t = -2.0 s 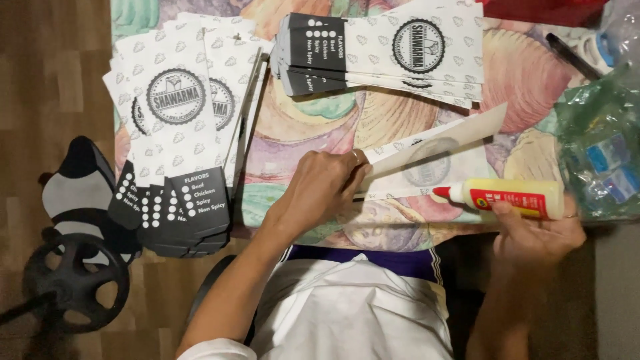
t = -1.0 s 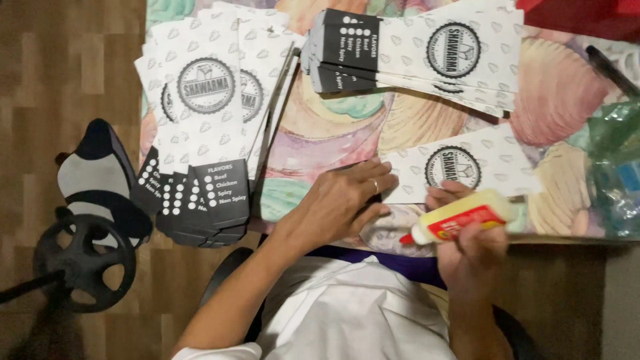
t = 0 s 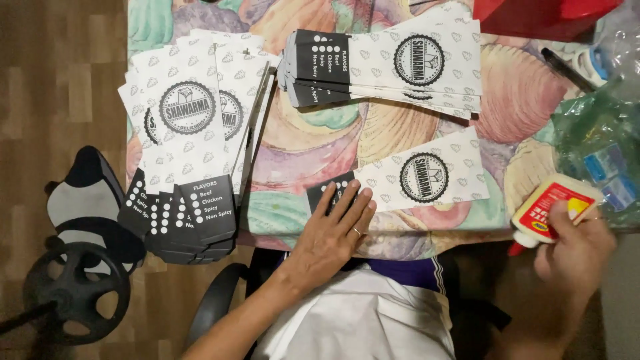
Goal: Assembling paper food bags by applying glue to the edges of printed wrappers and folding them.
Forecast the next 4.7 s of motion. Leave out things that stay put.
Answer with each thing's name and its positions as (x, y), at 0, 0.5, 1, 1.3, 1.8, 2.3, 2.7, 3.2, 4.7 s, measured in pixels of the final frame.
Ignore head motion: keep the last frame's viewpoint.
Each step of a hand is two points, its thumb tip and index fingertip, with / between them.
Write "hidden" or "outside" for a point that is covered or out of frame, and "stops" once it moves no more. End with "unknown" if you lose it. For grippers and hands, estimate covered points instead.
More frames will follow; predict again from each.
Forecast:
white glue bottle: (552, 212) (548, 194) (548, 194) (548, 194) (574, 213) (503, 207) (560, 211) (463, 207) (473, 244)
printed shawarma paper wrapper: (405, 180) (293, 145) (200, 142) stops
printed shawarma paper wrapper: (393, 58) (393, 58) (388, 132) (395, 176) (399, 173) (404, 175) (406, 175) (402, 170) (401, 174)
left hand: (373, 232)/(376, 202) (252, 186)/(235, 166) (196, 172)/(184, 163) (360, 206)/(348, 188) (351, 194)/(363, 183) (347, 177)/(350, 176) (353, 174)/(349, 178) (352, 164)/(347, 177) (364, 222)/(374, 196)
right hand: (556, 200)/(565, 191) (466, 129)/(473, 104) (427, 151)/(412, 146) (500, 188)/(503, 176) (562, 217)/(592, 216) (495, 211)/(525, 202) (557, 205)/(591, 204) (461, 210)/(481, 203) (483, 255)/(478, 201)

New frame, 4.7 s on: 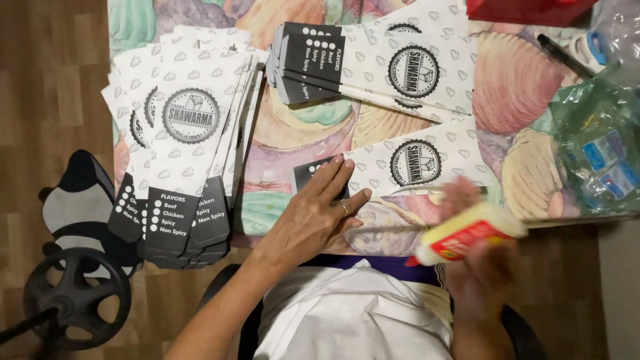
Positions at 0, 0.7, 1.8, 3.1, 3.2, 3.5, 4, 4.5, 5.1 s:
white glue bottle: (468, 235) (464, 231) (546, 208) (536, 180) (536, 180) (536, 180) (548, 188) (490, 198) (565, 205)
printed shawarma paper wrapper: (393, 167) (393, 166) (392, 168) (189, 135) stops
printed shawarma paper wrapper: (387, 66) (387, 66) (387, 66) (388, 85) (391, 90) (399, 169) (398, 168) (401, 165) (403, 168)
left hand: (358, 217)/(367, 190) (360, 214)/(371, 189) (375, 234)/(371, 193) (240, 157)/(225, 147) (259, 161)/(246, 150) (355, 199)/(346, 171) (352, 196)/(365, 180) (343, 169)/(346, 170) (349, 169)/(345, 172)
right hand: (478, 246)/(473, 191) (473, 239)/(470, 198) (561, 206)/(533, 198) (413, 131)/(423, 107) (423, 127)/(421, 115) (455, 191)/(450, 177) (533, 202)/(566, 189) (486, 202)/(512, 201) (563, 203)/(595, 204)

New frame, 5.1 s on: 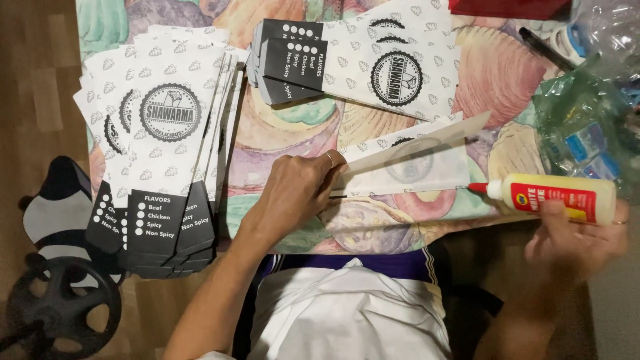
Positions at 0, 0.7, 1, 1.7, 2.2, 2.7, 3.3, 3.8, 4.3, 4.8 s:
white glue bottle: (550, 197) (413, 193) (360, 193) (512, 172) (521, 176) stops
printed shawarma paper wrapper: (390, 165) (385, 152) (387, 154) (383, 166) (386, 163) (386, 164) (387, 166) (381, 168) (381, 167) (376, 231)
left hand: (335, 167)/(331, 171) (336, 153)/(332, 163) (336, 154)/(334, 160) (347, 190)/(342, 191) (352, 195)/(352, 192) (350, 199)/(351, 191) (321, 223)/(324, 200) (357, 186)/(353, 164) (355, 199)/(352, 161) (324, 237)/(339, 219)
right hand: (549, 195)/(580, 195) (416, 197)/(434, 189) (358, 200)/(381, 187) (517, 163)/(543, 148) (424, 185)/(425, 186) (425, 182)/(428, 184) (411, 211)/(432, 172) (368, 191)/(377, 150) (403, 163)/(429, 121) (450, 121)/(467, 96)

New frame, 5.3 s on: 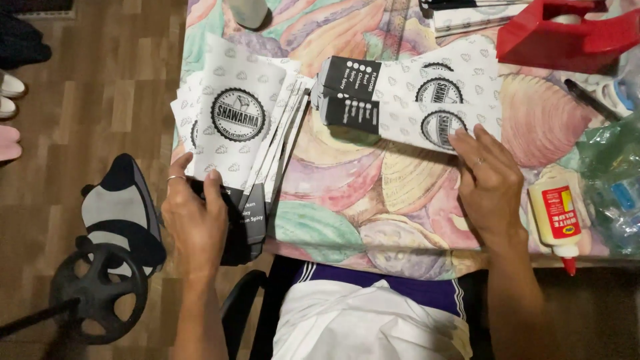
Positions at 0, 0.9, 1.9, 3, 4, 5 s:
white glue bottle: (558, 217) (569, 226) (578, 234) (377, 211) (546, 208) (546, 208)
printed shawarma paper wrapper: (418, 124) (419, 188) (422, 190) (418, 175) (417, 189) (420, 187)
left hand: (210, 175)/(192, 159) (377, 212)/(384, 197) (374, 187)/(368, 190) (370, 167)/(371, 175) (368, 217)/(372, 209) (368, 216)/(377, 207)
right hand: (473, 161)/(452, 139) (555, 230)/(592, 221) (565, 232)/(606, 237) (376, 220)/(405, 206) (456, 214)/(456, 207) (460, 206)/(458, 208)

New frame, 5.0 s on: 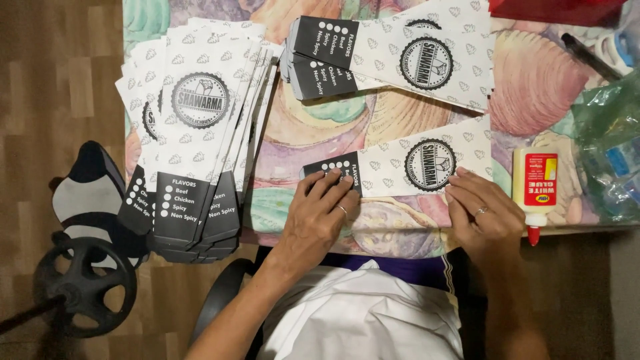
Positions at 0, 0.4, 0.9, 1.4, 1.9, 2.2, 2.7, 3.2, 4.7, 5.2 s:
white glue bottle: (536, 187) (536, 187) (536, 187) (536, 187) (536, 187) (536, 187) (536, 187) (536, 187) (608, 211) (531, 214)
printed shawarma paper wrapper: (405, 168) (404, 167) (404, 171) (403, 170) (401, 168) (402, 172) (402, 170) (412, 196) (190, 120) (190, 120)
printed shawarma paper wrapper: (399, 56) (399, 56) (399, 56) (399, 56) (399, 56) (399, 56) (409, 60) (424, 69) (405, 174) (412, 178)
left hand: (350, 202)/(359, 192) (371, 215)/(373, 194) (367, 217)/(376, 195) (360, 202)/(344, 205) (373, 207)/(330, 149) (406, 231)/(374, 156) (398, 238)/(392, 168) (380, 222)/(392, 194) (355, 202)/(373, 188) (363, 178)/(356, 184)
right hand: (448, 185)/(446, 188) (387, 235)/(408, 184) (392, 202)/(393, 163) (417, 182)/(461, 121) (420, 177)/(474, 114) (457, 129)/(505, 100) (460, 121)/(460, 94) (479, 113)/(479, 102) (592, 215)/(609, 218) (519, 210)/(549, 210)

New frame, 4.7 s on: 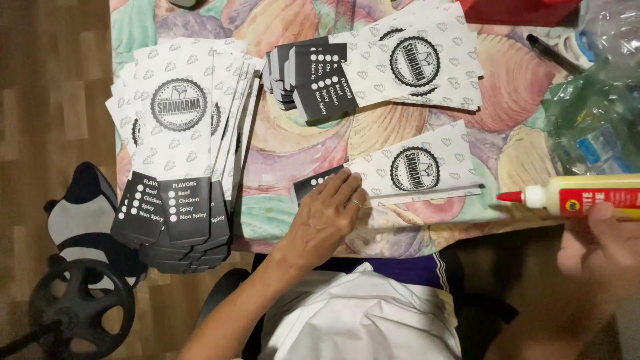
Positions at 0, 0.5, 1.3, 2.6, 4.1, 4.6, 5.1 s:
white glue bottle: (585, 197) (513, 204) (497, 202) (563, 205) (528, 174) stops
left hand: (346, 202)/(362, 188) (351, 178)/(345, 185) (352, 173)/(345, 181) (353, 178)/(345, 185) (334, 210)/(342, 205) (341, 210)/(344, 206) (354, 225)/(359, 201)
right hand: (574, 204)/(590, 204) (504, 202)/(532, 200) (493, 200)/(517, 198) (558, 201)/(589, 206) (454, 193)/(451, 191) (454, 188)/(451, 190) (425, 207)/(430, 193)

